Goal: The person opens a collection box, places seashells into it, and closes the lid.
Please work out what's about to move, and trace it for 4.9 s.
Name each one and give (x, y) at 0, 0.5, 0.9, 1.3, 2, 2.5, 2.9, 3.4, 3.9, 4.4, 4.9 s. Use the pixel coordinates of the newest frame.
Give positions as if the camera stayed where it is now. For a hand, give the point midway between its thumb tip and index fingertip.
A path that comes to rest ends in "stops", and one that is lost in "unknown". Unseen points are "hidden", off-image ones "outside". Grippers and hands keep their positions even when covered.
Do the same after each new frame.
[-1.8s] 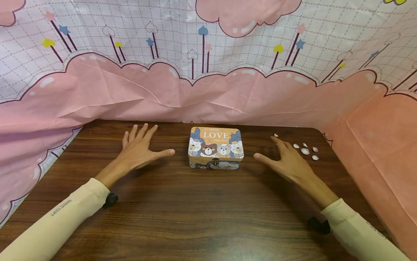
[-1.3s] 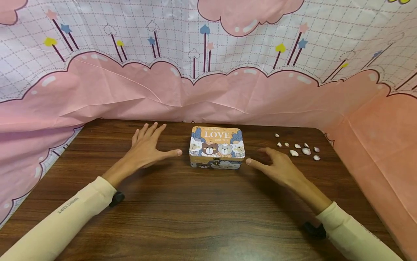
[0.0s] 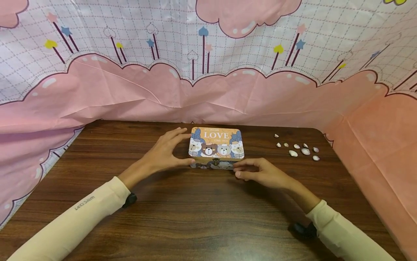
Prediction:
left hand: (196, 148) (200, 154) (200, 156) (200, 155) (200, 153) (200, 152) (200, 150) (198, 146) (194, 138) (194, 130) (195, 120)
right hand: (237, 170) (230, 170) (225, 171) (223, 171) (224, 170) (230, 166) (246, 153) (246, 144) (248, 138) (248, 131) (250, 121)

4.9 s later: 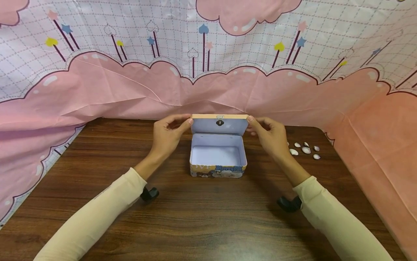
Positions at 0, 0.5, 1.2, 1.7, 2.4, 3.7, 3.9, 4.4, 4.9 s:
left hand: (195, 119) (196, 111) (197, 115) (196, 117) (193, 130) (199, 151) stops
right hand: (250, 120) (249, 113) (245, 118) (245, 121) (259, 130) (287, 139) (292, 141) (296, 150) (296, 150)

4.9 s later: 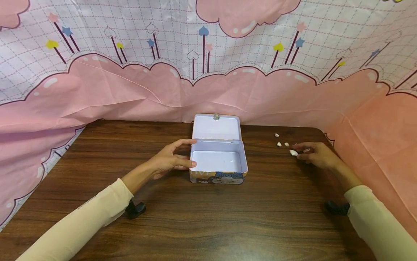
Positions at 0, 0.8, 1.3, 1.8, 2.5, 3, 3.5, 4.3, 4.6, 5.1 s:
larger white seashell: (294, 153) (290, 155) (290, 155) (292, 152) (288, 148) (280, 145) (269, 139) (247, 133) (239, 133) (228, 136)
right hand: (296, 151) (291, 154) (290, 155) (291, 151) (291, 146) (284, 143) (273, 138) (251, 131) (243, 131) (232, 134)

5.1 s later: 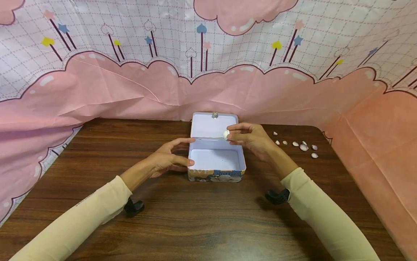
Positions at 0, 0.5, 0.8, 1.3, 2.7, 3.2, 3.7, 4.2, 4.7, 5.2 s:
larger white seashell: (226, 134) (197, 159) stops
right hand: (231, 132) (229, 133) (235, 132) (247, 133) (292, 133) (311, 137) (321, 142) (314, 152) (313, 155) (313, 155)

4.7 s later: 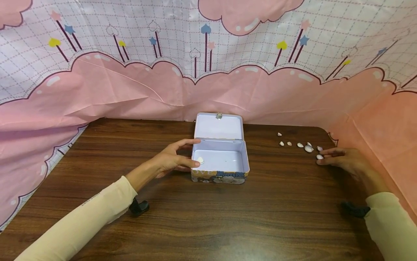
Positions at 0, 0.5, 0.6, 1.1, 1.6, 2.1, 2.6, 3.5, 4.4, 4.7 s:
round white seashell: (319, 157) (319, 156) (319, 155) (317, 149) (308, 145) (296, 145) (284, 144) (265, 139) (245, 137) (236, 139)
right hand: (318, 157) (318, 157) (317, 155) (317, 149) (309, 145) (296, 144) (285, 142) (266, 140) (246, 137) (237, 139)

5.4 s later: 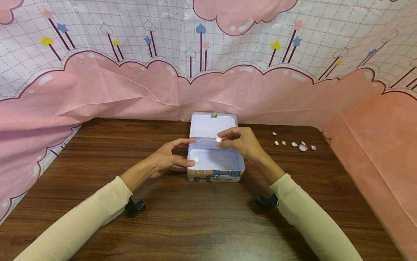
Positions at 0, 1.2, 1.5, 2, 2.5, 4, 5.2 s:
round white seashell: (219, 139) (206, 153) stops
right hand: (221, 141) (230, 137) (236, 135) (247, 134) (263, 132) (277, 142) (277, 139)

